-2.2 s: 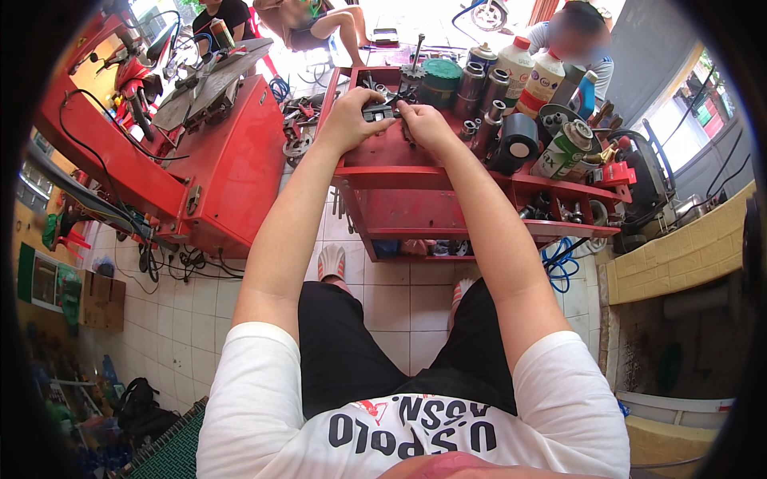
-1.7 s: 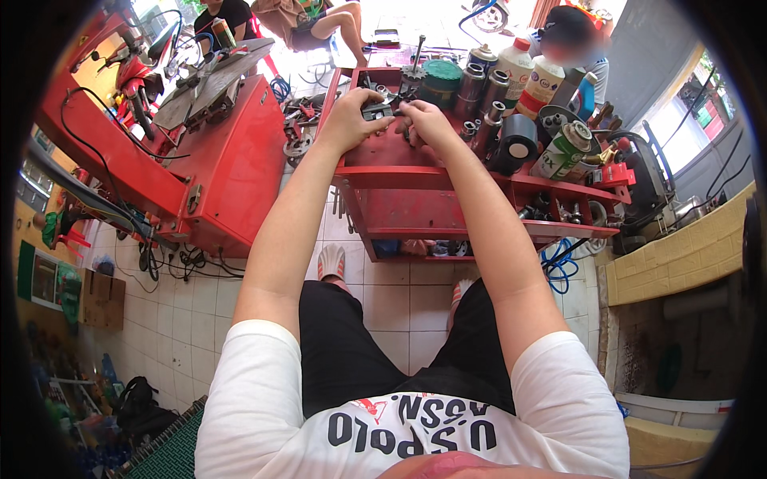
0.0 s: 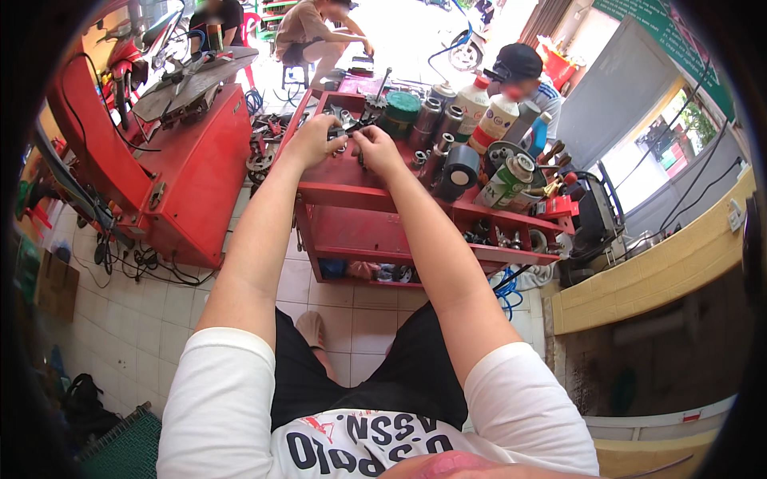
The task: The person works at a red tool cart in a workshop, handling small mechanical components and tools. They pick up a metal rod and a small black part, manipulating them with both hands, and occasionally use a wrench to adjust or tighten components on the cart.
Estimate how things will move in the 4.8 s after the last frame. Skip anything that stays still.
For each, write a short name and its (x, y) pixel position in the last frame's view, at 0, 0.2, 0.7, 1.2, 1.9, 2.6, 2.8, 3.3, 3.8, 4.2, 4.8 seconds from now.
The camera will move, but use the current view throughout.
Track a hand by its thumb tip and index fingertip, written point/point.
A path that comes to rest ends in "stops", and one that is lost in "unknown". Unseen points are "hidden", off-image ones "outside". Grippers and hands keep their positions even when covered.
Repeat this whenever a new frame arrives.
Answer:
right hand: (355, 134)/(355, 139) (354, 136)/(354, 139) (355, 137)/(355, 145) (355, 134)/(355, 146) (357, 133)/(356, 142) (358, 131)/(355, 146) stops

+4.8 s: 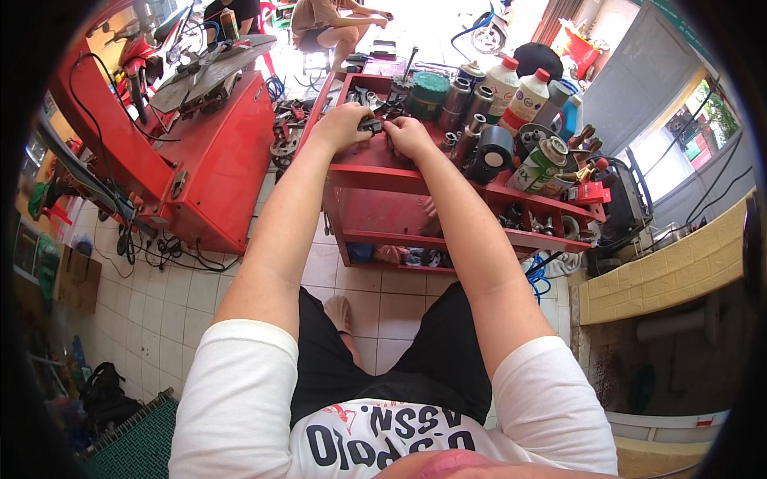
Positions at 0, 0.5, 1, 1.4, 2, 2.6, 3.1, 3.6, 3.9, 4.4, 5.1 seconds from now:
small black metal part on a short rod: (373, 125) (374, 125) (373, 126) (373, 124) (376, 122) (379, 120) (384, 114) (380, 110) stops
left hand: (368, 134)/(370, 116) (365, 139)/(375, 119) (364, 137)/(373, 117) (366, 135)/(370, 116) (369, 130)/(369, 113) (372, 130)/(375, 112) (373, 122)/(372, 113) (371, 118)/(370, 108) stops
right hand: (382, 123)/(385, 132) (383, 121)/(387, 139) (384, 119)/(389, 143) (388, 115)/(387, 137) (392, 118)/(388, 132) (395, 118)/(391, 130) (397, 111)/(394, 119) (394, 108)/(395, 108) (394, 105)/(394, 105) (396, 101)/(397, 117) (394, 106)/(395, 102)

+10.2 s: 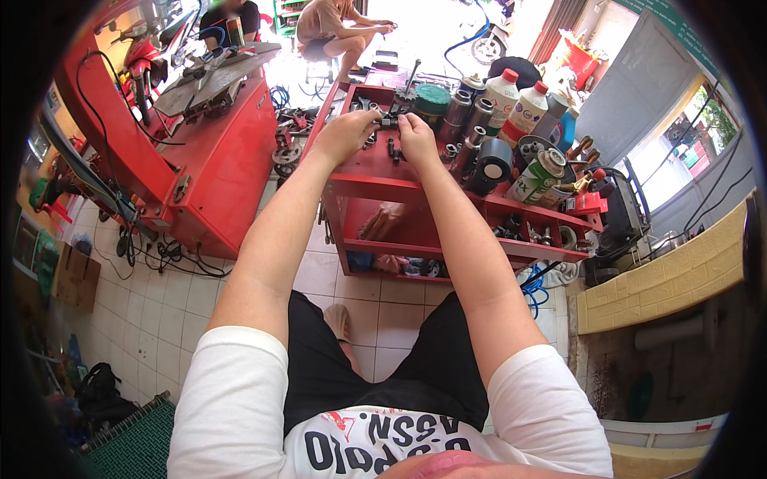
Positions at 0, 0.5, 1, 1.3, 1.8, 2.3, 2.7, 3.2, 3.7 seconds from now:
small black metal part on a short rod: (388, 122) (386, 121) (385, 123) (385, 122) (381, 131) (371, 141) (374, 153) stops
left hand: (376, 127)/(376, 117) (374, 126)/(376, 116) (375, 126)/(375, 118) (376, 127)/(376, 120) (367, 137)/(367, 132) (365, 149)/(360, 142) (363, 157)/(364, 150) (365, 179)/(371, 164) (240, 291)/(220, 263)
right hand: (399, 117)/(398, 125) (399, 115)/(398, 125) (397, 116)/(397, 127) (396, 116)/(394, 129) (388, 121)/(389, 136) (384, 129)/(387, 142) (386, 132)/(393, 145) (402, 153)/(403, 152) (496, 271)/(491, 268)

